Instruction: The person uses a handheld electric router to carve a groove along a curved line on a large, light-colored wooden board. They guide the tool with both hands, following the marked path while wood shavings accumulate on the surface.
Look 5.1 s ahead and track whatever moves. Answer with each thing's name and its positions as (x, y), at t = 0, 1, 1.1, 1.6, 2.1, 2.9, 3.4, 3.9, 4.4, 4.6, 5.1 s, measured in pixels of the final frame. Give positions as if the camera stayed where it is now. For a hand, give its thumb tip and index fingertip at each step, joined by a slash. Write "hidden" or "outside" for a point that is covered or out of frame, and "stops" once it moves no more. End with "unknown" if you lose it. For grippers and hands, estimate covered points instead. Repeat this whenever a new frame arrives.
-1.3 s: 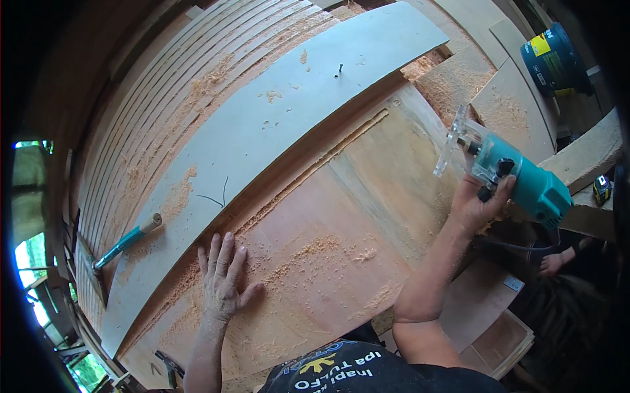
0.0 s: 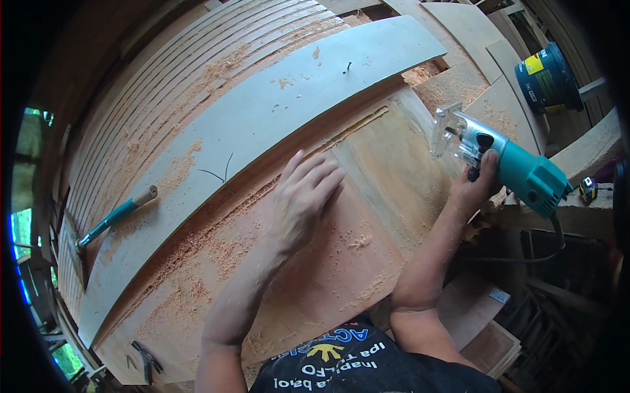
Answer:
teal handheld electric router: (507, 162) (442, 71) (442, 69) (427, 59) (435, 57) (441, 55) (445, 54) (447, 54) (451, 52) stops
left hand: (335, 191)/(335, 166) (393, 137)/(376, 87) (393, 139)/(376, 90) (392, 132)/(376, 91) (394, 129)/(381, 89) (400, 127)/(389, 86) (407, 124)/(391, 82) (408, 122)/(394, 83) unknown
right hand: (491, 151)/(498, 147) (402, 79)/(420, 74) (399, 78)/(416, 72) (387, 73)/(418, 62) (391, 70)/(416, 62) (399, 67)/(422, 60) (405, 65)/(429, 58) (407, 65)/(429, 58) (415, 62)/(430, 58) (417, 62)/(431, 58) (416, 62)/(435, 56)

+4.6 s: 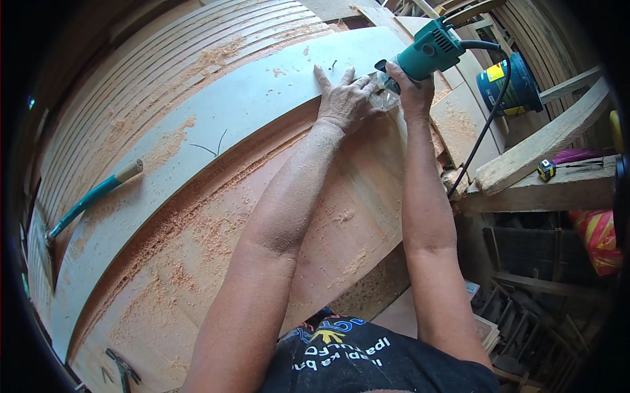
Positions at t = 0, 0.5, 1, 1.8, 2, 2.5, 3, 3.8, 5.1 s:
teal handheld electric router: (420, 59) (421, 58) (413, 58) (415, 59) (417, 59) (415, 58) (417, 58) (419, 58) (483, 117)
right hand: (390, 65)/(402, 63) (389, 65)/(405, 62) (385, 65)/(405, 64) (387, 65)/(404, 63) (389, 65)/(406, 63) (387, 63)/(404, 63) (388, 63)/(405, 63) (390, 63)/(407, 63) (454, 106)/(467, 103)

